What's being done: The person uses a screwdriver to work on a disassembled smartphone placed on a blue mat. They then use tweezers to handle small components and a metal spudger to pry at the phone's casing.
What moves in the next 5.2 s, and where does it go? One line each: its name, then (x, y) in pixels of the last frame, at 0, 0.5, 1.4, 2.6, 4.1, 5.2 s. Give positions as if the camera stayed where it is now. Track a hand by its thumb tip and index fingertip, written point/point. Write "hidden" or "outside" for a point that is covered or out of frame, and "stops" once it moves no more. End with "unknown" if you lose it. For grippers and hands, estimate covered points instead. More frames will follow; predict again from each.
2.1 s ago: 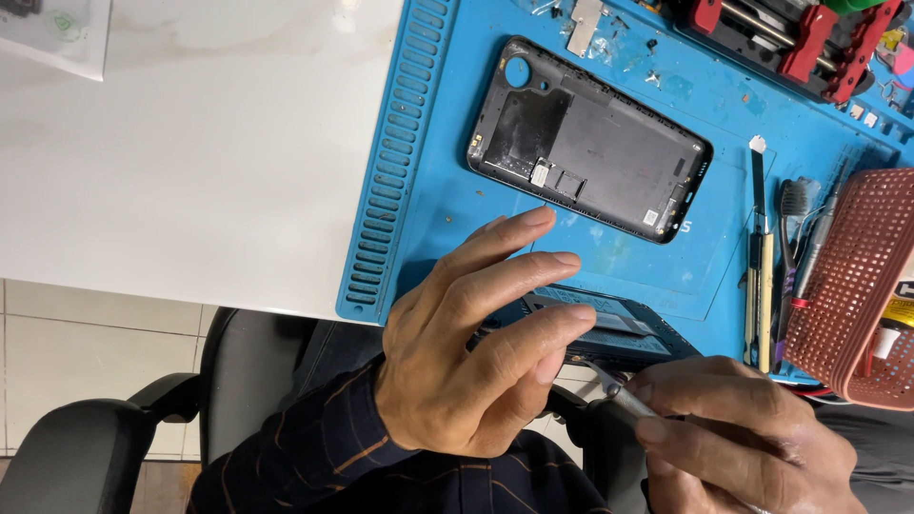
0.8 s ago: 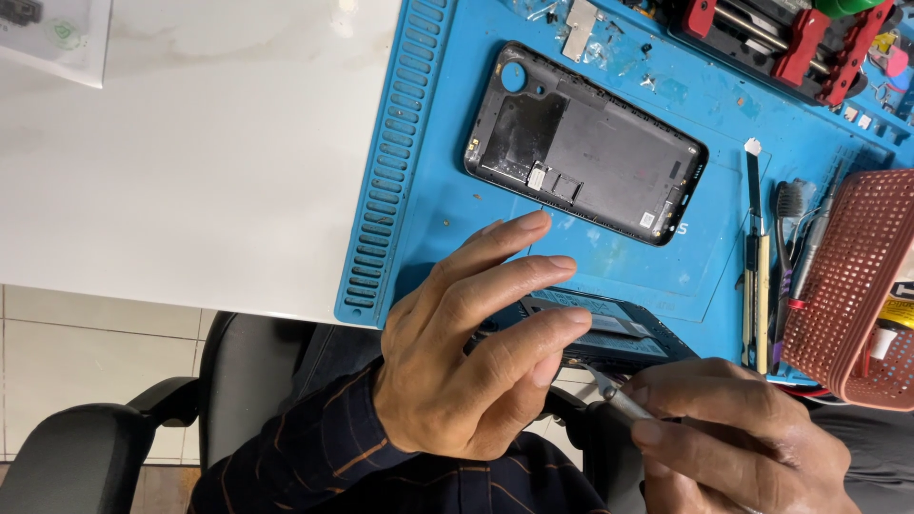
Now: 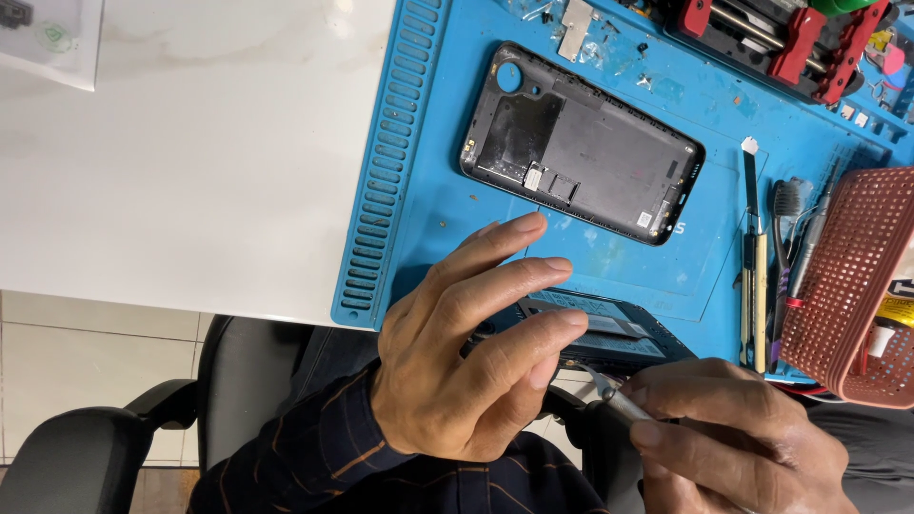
silver precision knife: (651, 425) (650, 424) (648, 424) (648, 423) (644, 421) (688, 455)
right hand: (649, 451)/(633, 429) (649, 451)/(635, 429) (649, 452)/(633, 429) (645, 453)/(634, 426) (641, 444)/(632, 427) (651, 432)/(642, 415)

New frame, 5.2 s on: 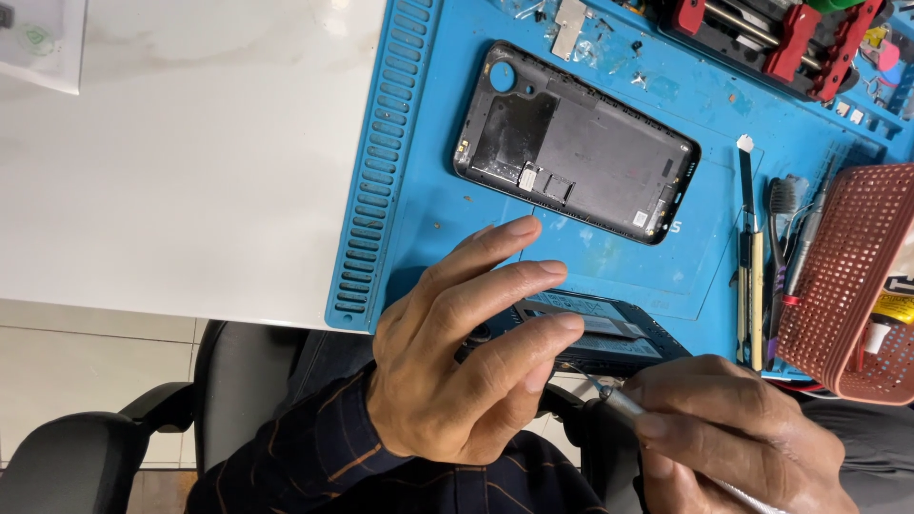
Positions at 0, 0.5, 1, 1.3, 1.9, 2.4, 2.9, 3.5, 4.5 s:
silver precision knife: (685, 457) (695, 468) (709, 463) stops

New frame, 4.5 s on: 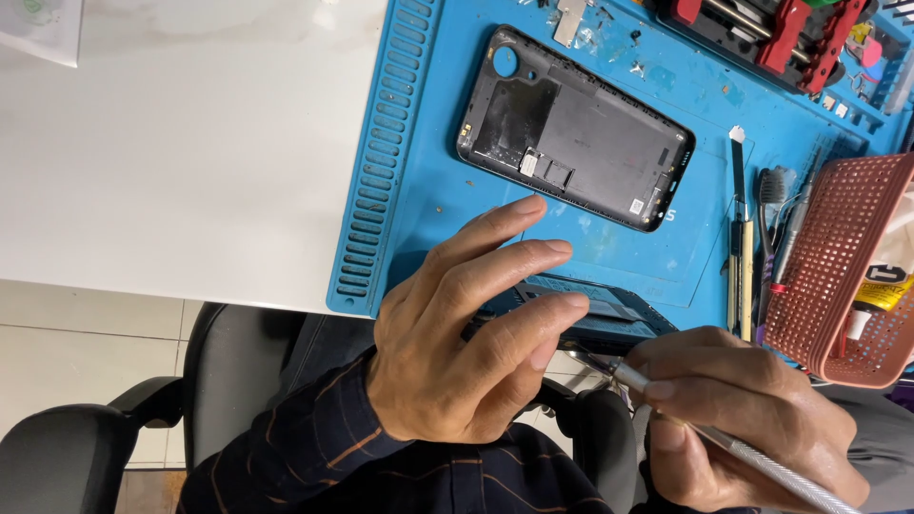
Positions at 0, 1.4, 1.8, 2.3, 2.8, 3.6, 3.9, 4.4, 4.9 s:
opened smartphone body: (591, 317) (594, 314) (614, 321) (646, 321) (657, 322) (649, 333) (657, 328) (653, 308) (635, 330)
silver precision knife: (714, 434) (720, 430) (859, 362) (686, 285) (694, 288) stops
left hand: (540, 348)/(580, 297) (540, 345)/(580, 294) (557, 347)/(588, 294) (584, 325)/(587, 271) (623, 295)/(609, 258) (602, 311)/(600, 263) (607, 306)/(605, 258) (613, 265)/(611, 231) (628, 327)/(585, 258)
right hand: (653, 407)/(649, 387) (660, 400)/(656, 385) (807, 310)/(788, 303) (724, 302)/(701, 265) outside (674, 315)/(777, 274) (748, 353)/(807, 320) (905, 261)/outside outside

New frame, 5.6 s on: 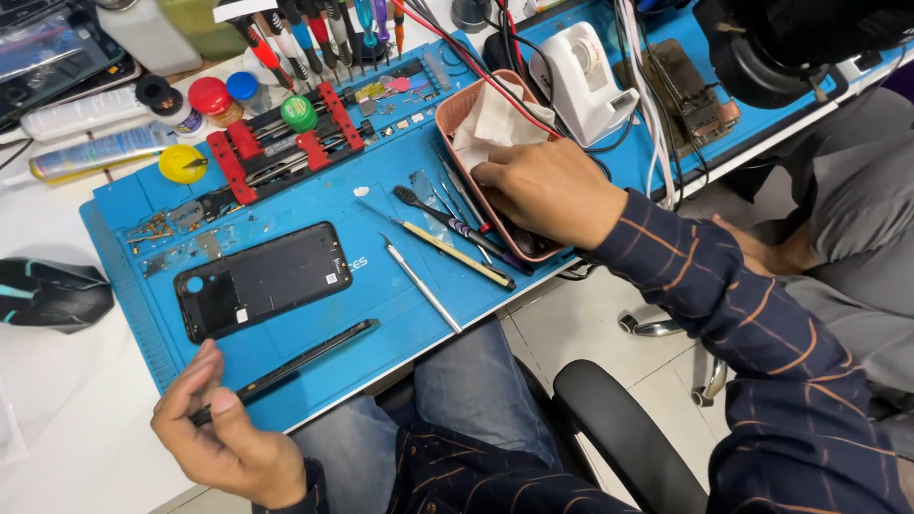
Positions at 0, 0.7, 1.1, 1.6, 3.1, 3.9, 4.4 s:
opened smartphone body: (288, 368) (278, 378) (242, 391) (241, 390) (223, 394) stops
black curved tweezers: hidden hidden hidden (447, 162) (326, 389) (323, 387) (315, 392)
left hand: (212, 388)/(204, 370) (205, 405)/(205, 376) (182, 407)/(188, 373) stops
right hand: (486, 189)/(505, 190) (434, 193)/(455, 192) (460, 187)/(492, 182) (457, 140)/(457, 147) (326, 395)/(309, 391) (323, 392)/(306, 392) (317, 397)/(295, 399)

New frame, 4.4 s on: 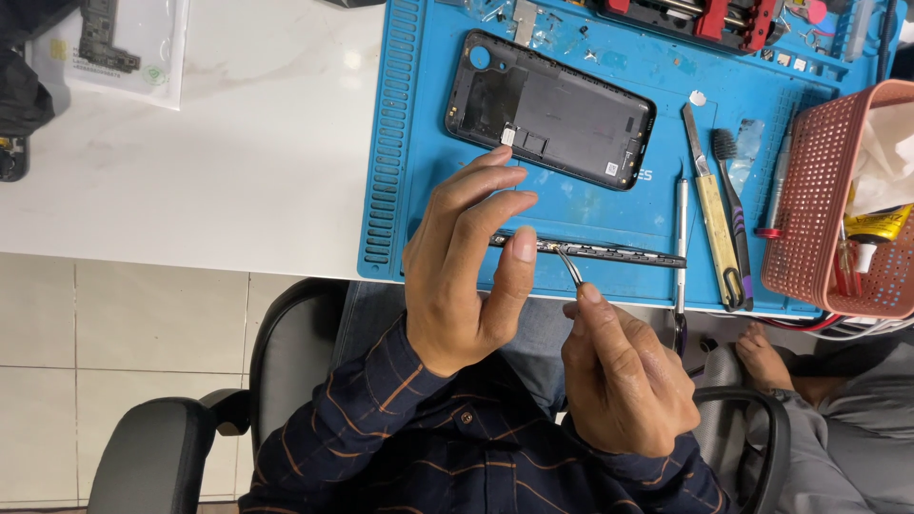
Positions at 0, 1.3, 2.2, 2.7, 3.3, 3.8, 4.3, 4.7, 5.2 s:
opened smartphone body: (581, 250) (582, 252) (583, 258) (578, 257) (569, 272) (555, 259) (559, 260) (495, 226) (477, 234)
black curved tweezers: (584, 294) (587, 291) (799, 190) (765, 195) stops
left hand: (521, 236)/(529, 200) (521, 238)/(530, 202) (521, 255)/(532, 213) (530, 247)/(541, 213) (378, 220)/(377, 213) (419, 183)/(457, 149) (417, 169)/(458, 185) (314, 139)/(278, 109) (348, 234)/(356, 232)
right hand: (591, 302)/(593, 296) (594, 296)/(598, 292) (796, 180)/(818, 158) (595, 279)/(604, 236) (620, 288)/(616, 287) (584, 280)/(593, 275) (595, 277)/(601, 271) (529, 260)/(527, 246) (493, 295)/(496, 253)

